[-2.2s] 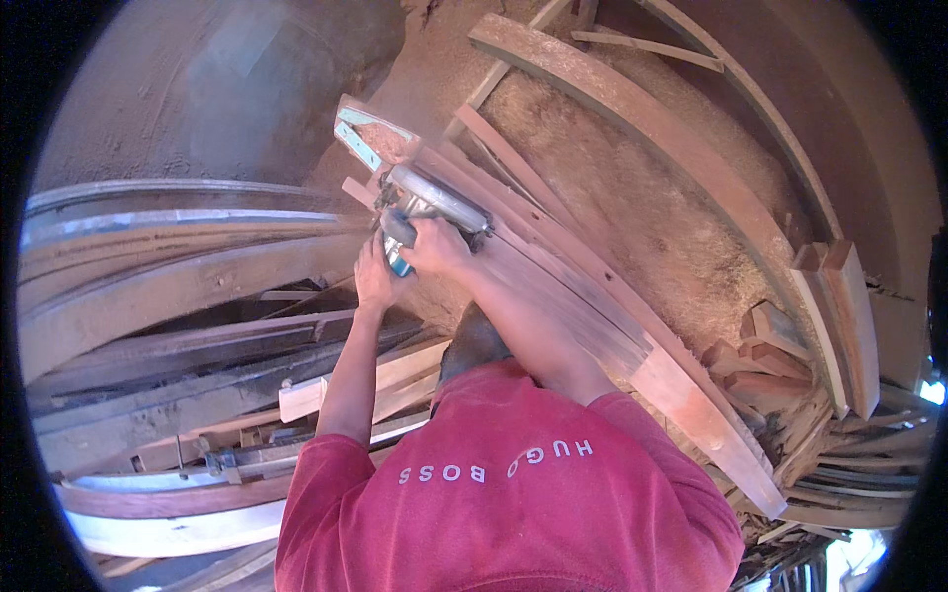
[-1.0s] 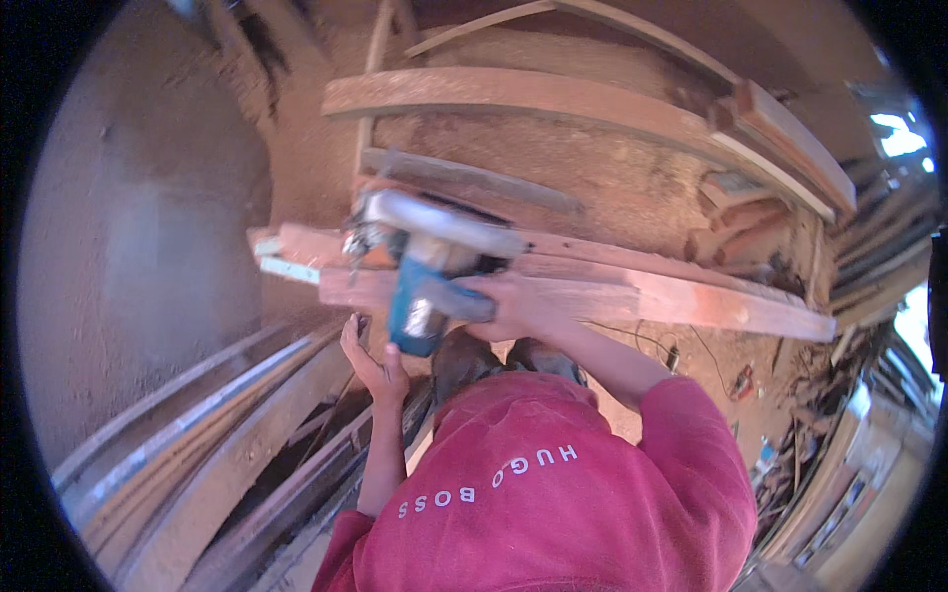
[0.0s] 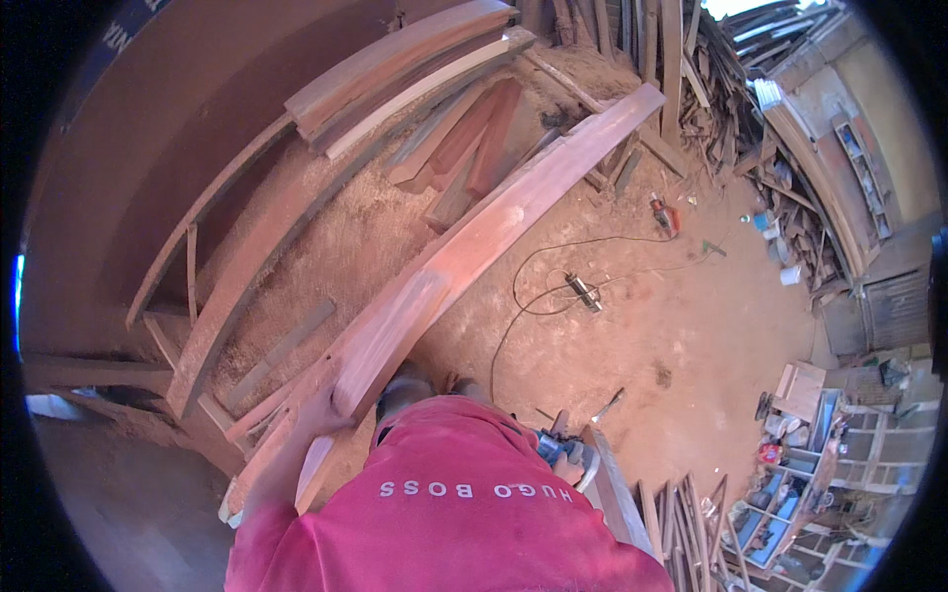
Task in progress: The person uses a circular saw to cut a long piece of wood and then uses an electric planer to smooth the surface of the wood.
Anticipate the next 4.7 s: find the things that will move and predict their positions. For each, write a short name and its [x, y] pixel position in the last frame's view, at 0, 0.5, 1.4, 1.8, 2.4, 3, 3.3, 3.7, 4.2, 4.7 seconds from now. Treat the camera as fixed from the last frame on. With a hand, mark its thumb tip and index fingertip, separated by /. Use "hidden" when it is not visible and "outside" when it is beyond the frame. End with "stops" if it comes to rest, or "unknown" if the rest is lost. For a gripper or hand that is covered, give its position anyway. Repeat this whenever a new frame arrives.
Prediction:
blue circular saw: [566, 453] hidden hidden hidden hidden [537, 479] [554, 479] [528, 487] [517, 483] [525, 482]
reddish wood beam: [370, 360] [425, 154] [474, 118] stops
thin reddish wood strip: [264, 410] [270, 403] [282, 391] [300, 395] [296, 379] [310, 374] [312, 369] [322, 367] [322, 368] [332, 289]
thin grey wood strip: [279, 352] [279, 352] [279, 352] [279, 352] [279, 352] [306, 374] [310, 369] [318, 366] [319, 367] [320, 280]
left hand: [353, 419]/[338, 382] [505, 139]/[491, 107] [287, 394]/[287, 394] [290, 395]/[290, 391] [283, 382]/[285, 375] [296, 381]/[294, 368] [304, 378]/[293, 361] [304, 387]/[294, 366] [302, 391]/[302, 369] [301, 329]/[298, 310]

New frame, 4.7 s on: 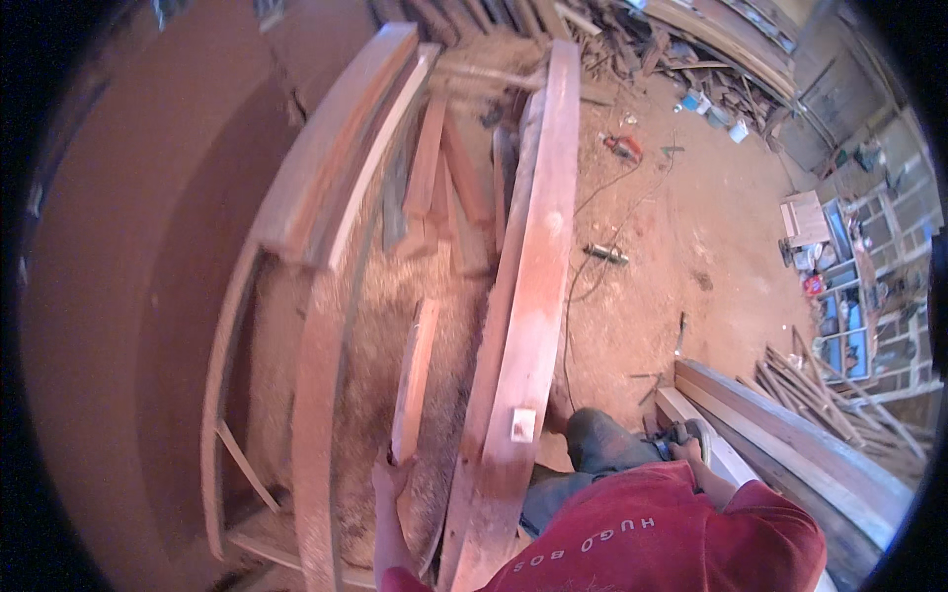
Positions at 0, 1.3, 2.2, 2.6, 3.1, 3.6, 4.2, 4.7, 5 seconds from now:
blue circular saw: [681, 440] [706, 310] [729, 218] [727, 184] [725, 175] [738, 193] [716, 184] [686, 202] [657, 219]
thin reddish wood strip: [410, 400] [594, 123] [627, 156] [613, 5] hidden hidden hidden hidden hidden
thin grey wood strip: [401, 400] [599, 113] [631, 147] [612, 6] hidden hidden hidden hidden hidden
left hand: [414, 458]/[394, 442] [612, 144]/[596, 143] [636, 177]/[620, 178] [620, 9]/[609, 5] [678, 57]/[675, 55] [618, 173]/[614, 179] [696, 167]/[681, 166] [860, 203]/[837, 150] [879, 254]/[868, 200]
right hand: [671, 446]/[681, 444] [707, 299]/[709, 314] [722, 208]/[724, 216] [718, 175]/[722, 182] [720, 166]/[724, 174] [727, 177]/[730, 181] [711, 180]/[709, 176] [692, 199]/[686, 190] [675, 213]/[667, 203]

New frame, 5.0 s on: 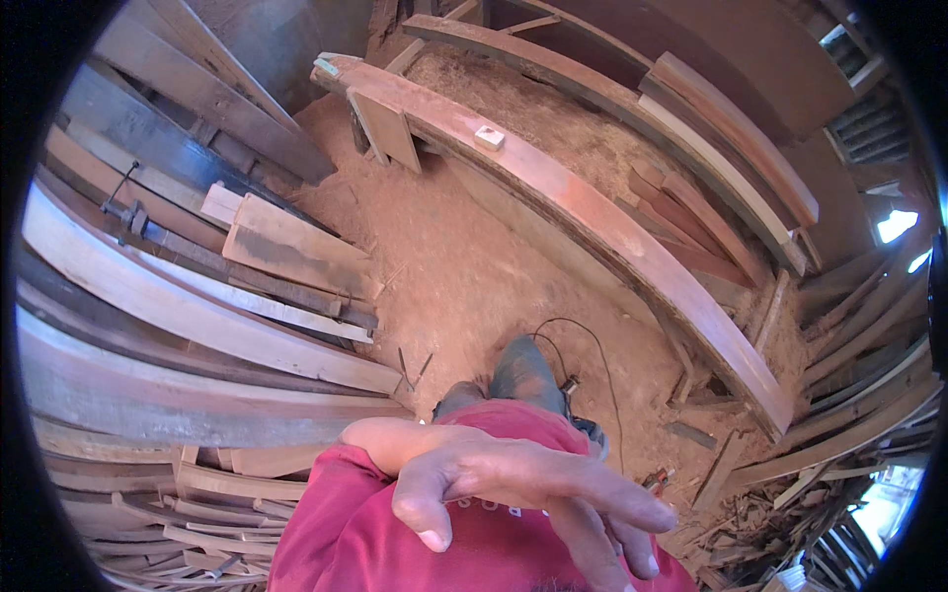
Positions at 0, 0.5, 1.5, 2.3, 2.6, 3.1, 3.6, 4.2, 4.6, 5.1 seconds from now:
blue circular saw: [588, 434] [563, 398] [498, 309] [488, 252] [491, 255] [497, 261] [498, 279] [503, 321] [514, 317] [552, 331]
thick wood beam with mortise slot: hidden hidden [567, 16] [583, 69] [578, 67] [588, 38] outside outside outside outside
left hand: [422, 554]/[653, 526] [506, 22]/[620, 12] [542, 42]/[546, 51] [594, 104]/[616, 101] [592, 106]/[609, 104] [567, 55]/[600, 49] outside outside outside outside
right hand: [586, 457]/[598, 458] [584, 370]/[596, 378] [498, 289]/[499, 314] [493, 251]/[506, 265] [502, 248]/[515, 261] [492, 253]/[507, 265] [488, 273]/[508, 282] [492, 302]/[503, 316] [503, 309]/[524, 325] [534, 305]/[548, 316]

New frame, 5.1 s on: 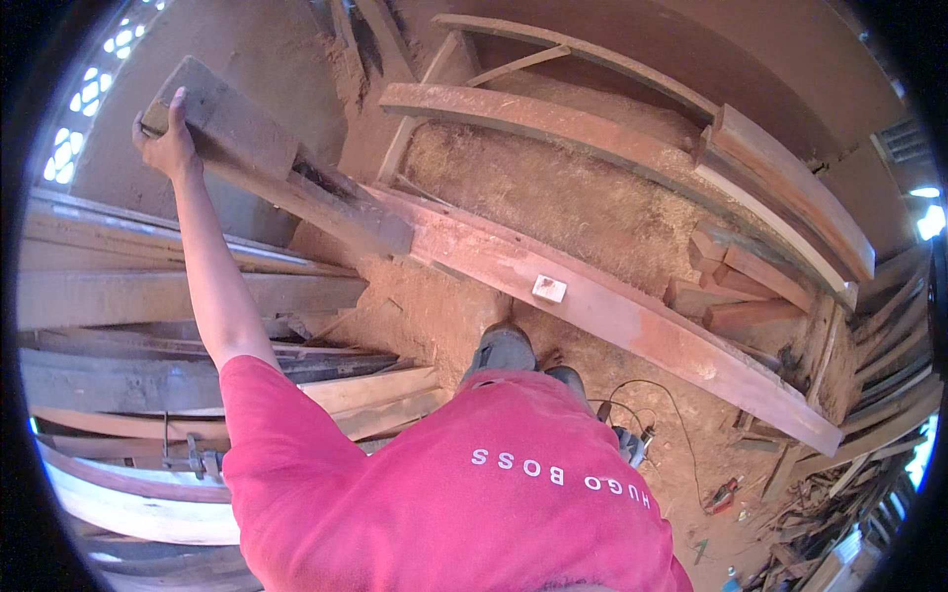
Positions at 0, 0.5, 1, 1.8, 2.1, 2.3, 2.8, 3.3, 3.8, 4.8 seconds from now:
blue circular saw: [631, 444] [624, 441] [593, 446] [557, 471] [565, 469] [569, 462] [579, 469] [593, 477] [663, 387] [612, 314]
thick wood beam with mortise slot: [281, 166] [280, 166] [295, 157] [416, 250] [453, 259] [468, 263] [458, 249] [433, 236] [436, 239] [473, 249]
left hand: [184, 89]/[147, 110] [221, 176]/[246, 155] [323, 200]/[288, 183] [370, 211]/[372, 225] [427, 221]/[436, 232] [447, 232]/[439, 254] [484, 284]/[504, 244] [443, 260]/[471, 228] [451, 266]/[458, 223] [613, 374]/[579, 333]
right hand: [612, 424]/[626, 426] [604, 422]/[611, 422] [582, 436]/[583, 437] [553, 454]/[550, 465] [558, 458]/[560, 469] [559, 459]/[564, 469] [569, 463]/[579, 470] [611, 495]/[621, 497] [657, 434]/[671, 418] [626, 341]/[621, 320]

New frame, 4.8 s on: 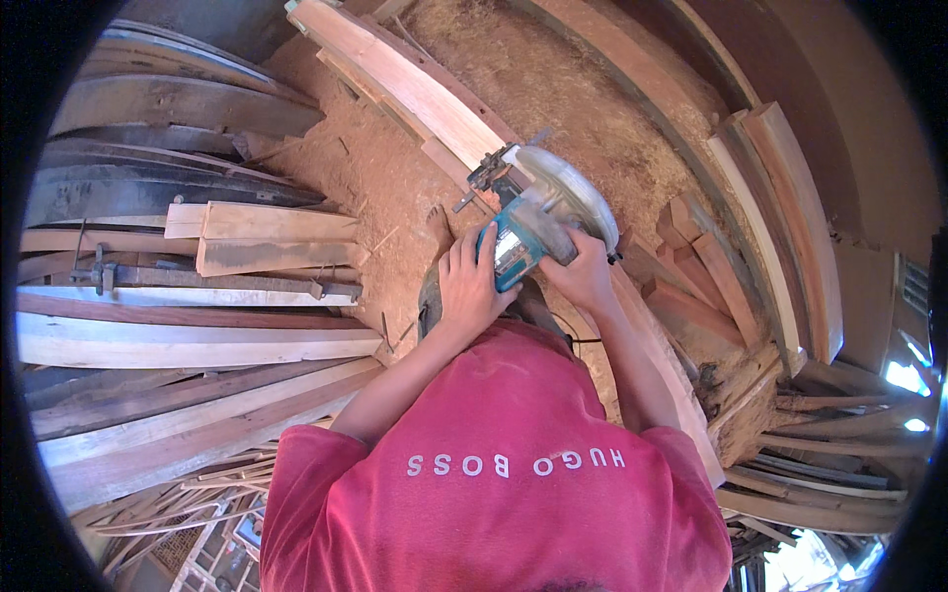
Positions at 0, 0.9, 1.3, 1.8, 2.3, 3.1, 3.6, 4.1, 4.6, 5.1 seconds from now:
blue circular saw: [541, 219] [534, 212] [525, 201] [508, 181] [488, 164] [426, 106] [374, 61] [339, 35] [310, 12] [288, 7]
left hand: [516, 287]/[492, 223] [503, 280]/[484, 214] [495, 268]/[474, 202] [478, 252]/[456, 185] [460, 238]/[439, 167] [399, 173]/[377, 114] [350, 120]/[334, 68] [315, 89]/[301, 47] [287, 63]/[271, 32] [262, 50]/[250, 30]
right hand: [543, 256]/[549, 232] [535, 254]/[540, 227] [525, 241]/[533, 214] [505, 220]/[514, 193] [487, 199]/[494, 176] [412, 130]/[425, 111] [356, 75]/[371, 66] [311, 46]/[326, 41] [276, 23]/[292, 19] [251, 13]/[265, 12]

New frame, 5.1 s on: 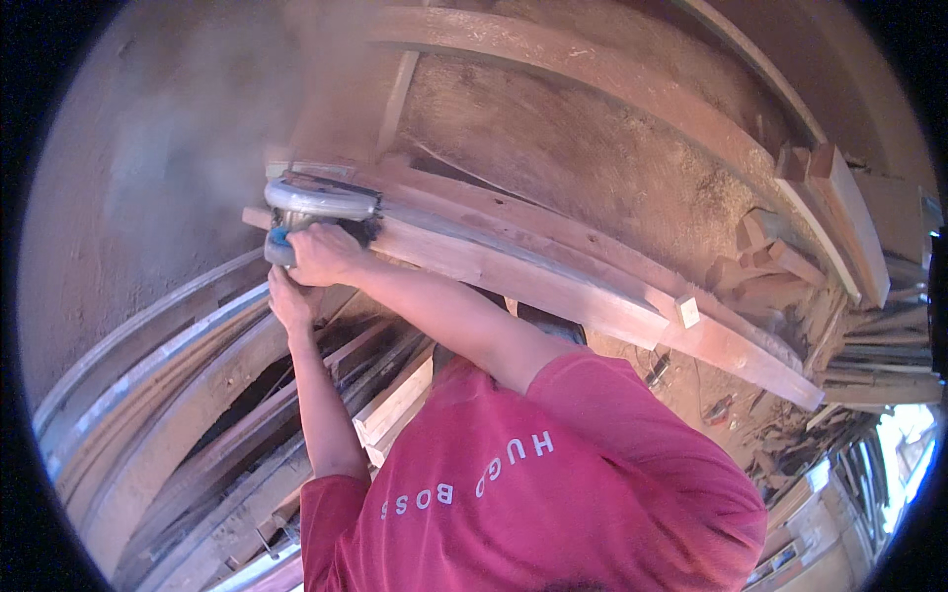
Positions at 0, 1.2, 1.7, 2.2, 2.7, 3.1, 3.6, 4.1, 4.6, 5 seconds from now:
blue circular saw: [314, 219] [734, 395] [646, 458] [616, 425] [628, 415] [625, 415] [635, 415] [667, 431] [731, 452] [742, 396]
thick wood beam with mortise slot: [467, 259] [546, 281] [558, 310] [733, 358] [576, 273] [523, 252] [556, 275] [611, 307] [593, 303] [588, 322]
left hand: [319, 278]/[280, 261] [620, 339]/[630, 301] [616, 352]/[646, 323] unknown
right hand: [290, 269]/[300, 251] [703, 429]/[721, 421] [646, 463]/[650, 464] [617, 423]/[610, 428] [628, 414]/[626, 419] [620, 410]/[620, 416] [631, 415]/[630, 424] [672, 437]/[676, 438] [722, 469]/[727, 462] [735, 430]/[745, 412]

